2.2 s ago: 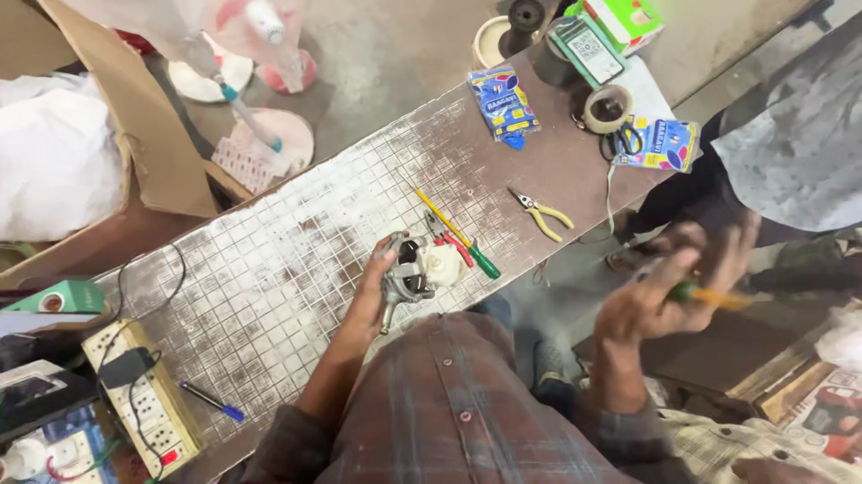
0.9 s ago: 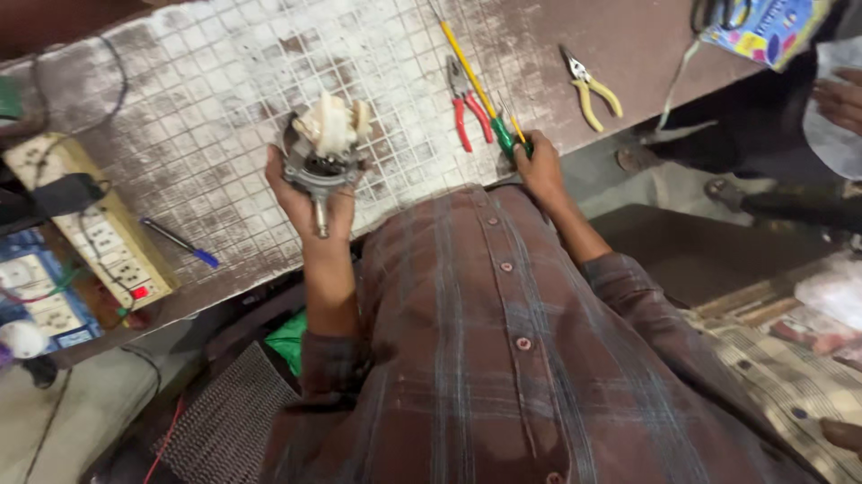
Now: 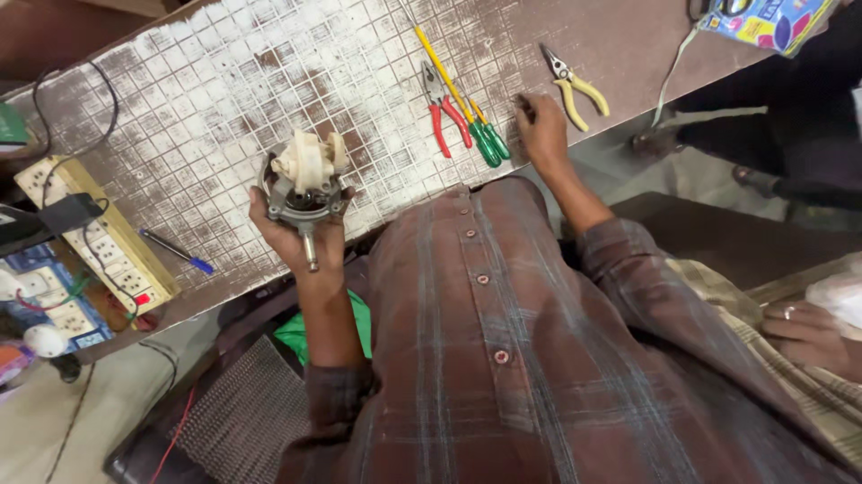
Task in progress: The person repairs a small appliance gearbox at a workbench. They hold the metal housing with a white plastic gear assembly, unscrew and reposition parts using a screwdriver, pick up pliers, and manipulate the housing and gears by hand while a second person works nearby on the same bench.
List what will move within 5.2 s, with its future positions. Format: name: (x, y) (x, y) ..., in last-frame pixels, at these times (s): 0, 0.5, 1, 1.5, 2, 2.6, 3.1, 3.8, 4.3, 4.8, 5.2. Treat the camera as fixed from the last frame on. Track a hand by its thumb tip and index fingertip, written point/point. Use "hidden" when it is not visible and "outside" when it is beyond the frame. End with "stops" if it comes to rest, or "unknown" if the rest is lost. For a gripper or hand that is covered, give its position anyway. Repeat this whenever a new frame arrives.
metal housing with white plastic gearbox: (308, 165) (304, 201) (333, 209) (354, 169) (385, 141) (549, 240) (620, 171) (595, 90) (546, 67) (468, 112) (374, 116)
round metal cover with rod: (304, 202) (305, 234) (328, 241) (340, 198) (351, 146) (475, 196) (532, 141) (526, 89) (471, 74) (422, 133) (353, 145)
left hand: (248, 195)/(279, 155) (254, 232)/(277, 190) (280, 240)/(303, 203) (299, 179)/(328, 152) (335, 112)/(373, 98) (490, 266)/(529, 162) (582, 215)/(594, 90) (589, 119)/(573, 34) (514, 82)/(493, 5) (397, 105)/(444, 60) (321, 105)/(362, 76)
right hand: (508, 96)/(515, 78) (496, 96)/(495, 84) (479, 98)/(479, 92) (531, 181)/(502, 158) (442, 169)/(471, 131) (493, 262)/(616, 164) (559, 191)/(638, 95) (551, 134)/(581, 40) (574, 119)/(592, 6) (810, 12)/outside (623, 100)/outside

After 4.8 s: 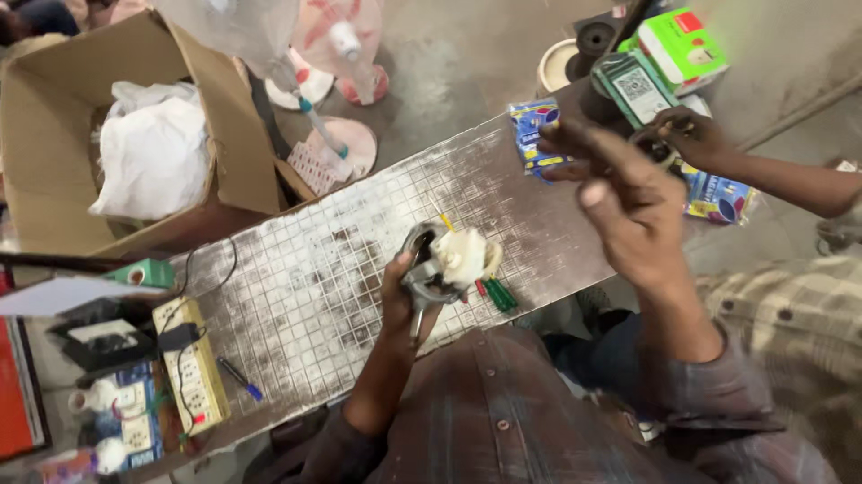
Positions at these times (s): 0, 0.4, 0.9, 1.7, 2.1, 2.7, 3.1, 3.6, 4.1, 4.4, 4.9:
metal housing with white plastic gearbox: (455, 259) (398, 270) (355, 286) (341, 268) (386, 268) (365, 269) (358, 264) (357, 269) (365, 275) (371, 287) (376, 285)
round metal cover with rod: (423, 274) (380, 290) (333, 310) (326, 287) (351, 272) (316, 258) (308, 256) (306, 261) (313, 265) (320, 272) (332, 271)
green-handled yellow-shaft screwdriver: hidden hidden (487, 296) (477, 276) (525, 279) (508, 296) (495, 281) (491, 281) (487, 285) (492, 297) (483, 298)
left hand: (404, 255)/(439, 228) (359, 261)/(392, 244) (299, 293)/(333, 264) (302, 267)/(335, 243) (336, 257)/(360, 245) (324, 277)/(341, 212) (316, 271)/(333, 211) (313, 275)/(331, 216) (321, 281)/(341, 224) (331, 288)/(349, 233) (340, 283)/(359, 238)
right hand: (581, 184)/(573, 120) (502, 231)/(493, 184) (484, 305)/(493, 289) (469, 281)/(485, 268) (532, 281)/(522, 275) (492, 308)/(508, 293) (487, 294)/(499, 273) (478, 294)/(490, 275) (476, 299)/(486, 280) (489, 308)/(490, 291) (474, 319)/(474, 287)

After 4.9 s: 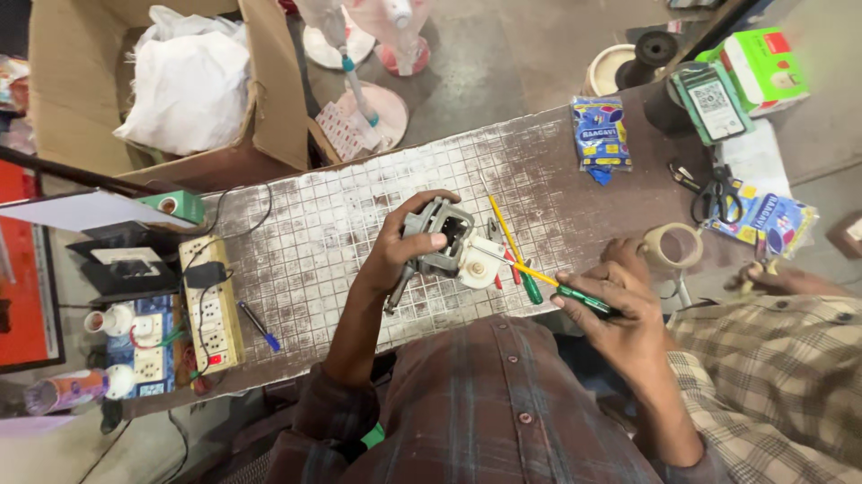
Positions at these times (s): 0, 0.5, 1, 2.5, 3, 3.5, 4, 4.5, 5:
metal housing with white plastic gearbox: (467, 253) (449, 263) (442, 273) (444, 273) (448, 262) (453, 269) (479, 305) (497, 308) (476, 305)
round metal cover with rod: (424, 231) (412, 241) (409, 249) (408, 259) (412, 251) (421, 270) (444, 293) (459, 291) (441, 292)
green-handled yellow-shaft screwdriver: (556, 285) (532, 303) (519, 312) (517, 330) (519, 325) (527, 310) (516, 316) (545, 315) (519, 313)
left hand: (435, 244)/(453, 204) (422, 251)/(445, 216) (419, 255)/(443, 228) (413, 250)/(441, 229) (417, 237)/(435, 219) (422, 241)/(452, 239) (445, 259)/(483, 273) (443, 260)/(477, 264) (410, 248)/(466, 248)
right hand: (557, 303)/(563, 272) (540, 319)/(540, 300) (520, 327)/(527, 308) (517, 341)/(531, 322) (522, 336)/(534, 320) (520, 325)/(539, 304) (496, 330)/(510, 296) (516, 328)/(529, 307) (499, 318)/(508, 310)

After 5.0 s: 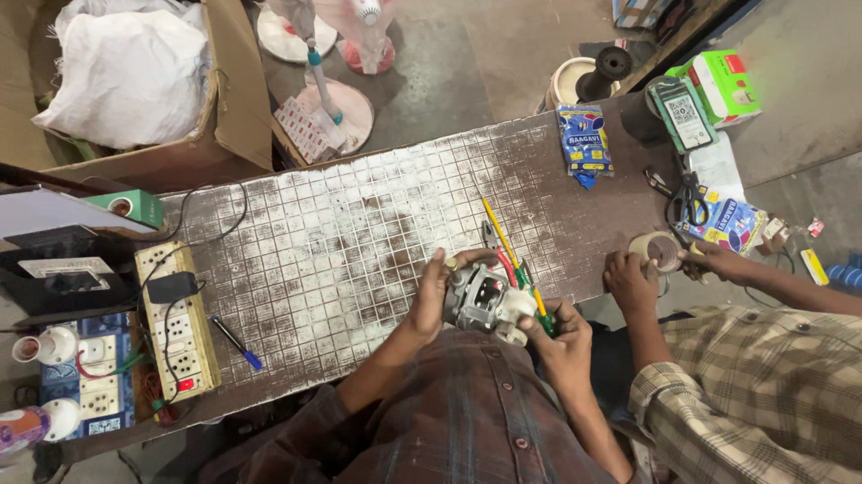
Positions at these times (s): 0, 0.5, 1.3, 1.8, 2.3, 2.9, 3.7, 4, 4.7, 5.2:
metal housing with white plastic gearbox: (502, 307) (509, 299) (469, 255) (471, 260) (471, 269) (459, 281) (463, 282) (464, 287) (456, 279) (453, 273)
round metal cover with rod: (465, 294) (468, 293) (424, 262) (430, 266) (430, 273) (420, 276) (423, 280) (423, 283) (425, 289) (433, 294)
green-handled yellow-shaft screwdriver: (543, 313) (548, 292) (592, 300) (555, 339) (551, 336) (524, 339) (532, 341) (533, 341) (552, 341) (574, 337)
left hand: (439, 250)/(489, 248) (490, 327)/(490, 262) (441, 261)/(433, 227) (440, 250)/(458, 238) (437, 251)/(458, 252) (434, 256)/(440, 258) (437, 261)/(444, 266) (439, 262)/(447, 267) (422, 252)/(459, 261) (419, 250)/(470, 260)
right hand: (524, 318)/(530, 310) (536, 296)/(528, 300) (597, 311)/(613, 293) (562, 349)/(572, 333) (555, 345)/(567, 337) (527, 354)/(532, 330) (537, 363)/(542, 330) (535, 362)/(540, 329) (552, 353)/(575, 337) (573, 348)/(594, 327)

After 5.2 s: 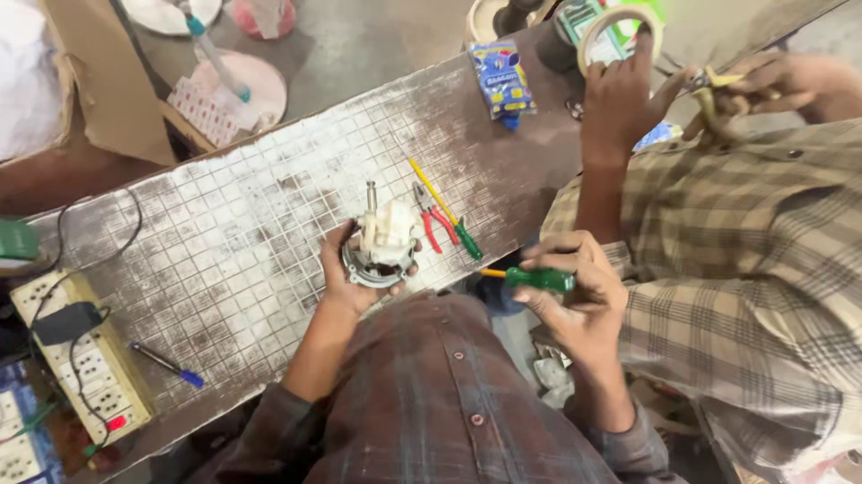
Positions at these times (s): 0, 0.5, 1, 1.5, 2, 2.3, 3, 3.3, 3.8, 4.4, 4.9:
metal housing with white plastic gearbox: (387, 235) (413, 245) (416, 258) (420, 259) (423, 260) (429, 247) (437, 244) (435, 248) (442, 256) (457, 255) (457, 260)
round metal cover with rod: (370, 261) (391, 269) (387, 276) (391, 276) (393, 279) (401, 266) (410, 261) (408, 263) (409, 268) (410, 255) (407, 253)
green-handled yellow-shaft screwdriver: (512, 276) (509, 256) (508, 251) (508, 250) (506, 243) (505, 238) (508, 234) (505, 237) (529, 244) (517, 269) (522, 279)
left hand: (345, 218)/(403, 218) (362, 227)/(408, 228) (365, 235)/(418, 241) (370, 236)/(417, 244) (375, 235)/(418, 240) (382, 227)/(421, 231) (390, 225)/(431, 229) (391, 228)/(430, 231) (395, 235)/(429, 232) (428, 270)/(426, 219) (425, 270)/(429, 221)
right hand: (513, 286)/(530, 260) (531, 256)/(592, 222) (530, 256)/(592, 224) (526, 247)/(585, 220) (530, 235)/(573, 205) (528, 236)/(563, 202) (532, 232)/(571, 185) (522, 243)/(561, 198) (561, 237)/(618, 204) (464, 285)/(484, 226) (463, 287)/(485, 236)

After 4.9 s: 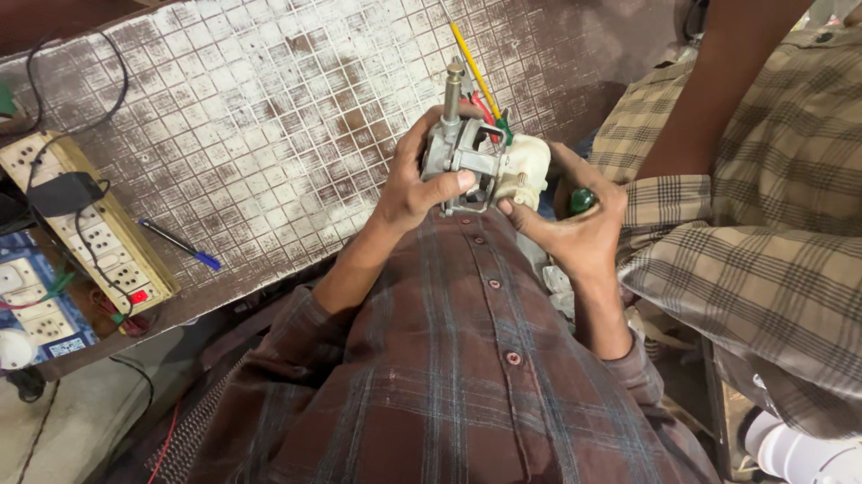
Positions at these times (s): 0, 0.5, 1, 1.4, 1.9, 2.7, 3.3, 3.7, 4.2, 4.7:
metal housing with white plastic gearbox: (505, 169) (545, 157) (527, 174) (514, 172) (543, 174) (553, 112) (586, 125) (565, 124) (568, 135) (574, 140)
round metal cover with rod: (443, 152) (404, 128) (376, 150) stops
green-handled yellow-shaft screwdriver: (580, 202) (612, 175) (587, 185) (557, 175) (600, 199) (725, 269) (710, 219) (681, 212) (672, 209) (668, 217)
left hand: (467, 179)/(477, 114) (434, 152)/(397, 100) (422, 146)/(385, 98) (507, 178)/(483, 128) (527, 184)/(504, 150) (519, 89)/(533, 92) (579, 138)/(566, 106) (559, 134)/(543, 98) (569, 153)/(553, 119) (578, 159)/(563, 124)
right hand: (507, 202)/(544, 142) (550, 170)/(570, 132) (537, 190)/(553, 155) (518, 192)/(535, 149) (553, 214)/(579, 156) outside/(751, 214) (743, 265)/(755, 228) (717, 251)/(716, 215) (715, 239)/(694, 214) (712, 256)/(691, 219)

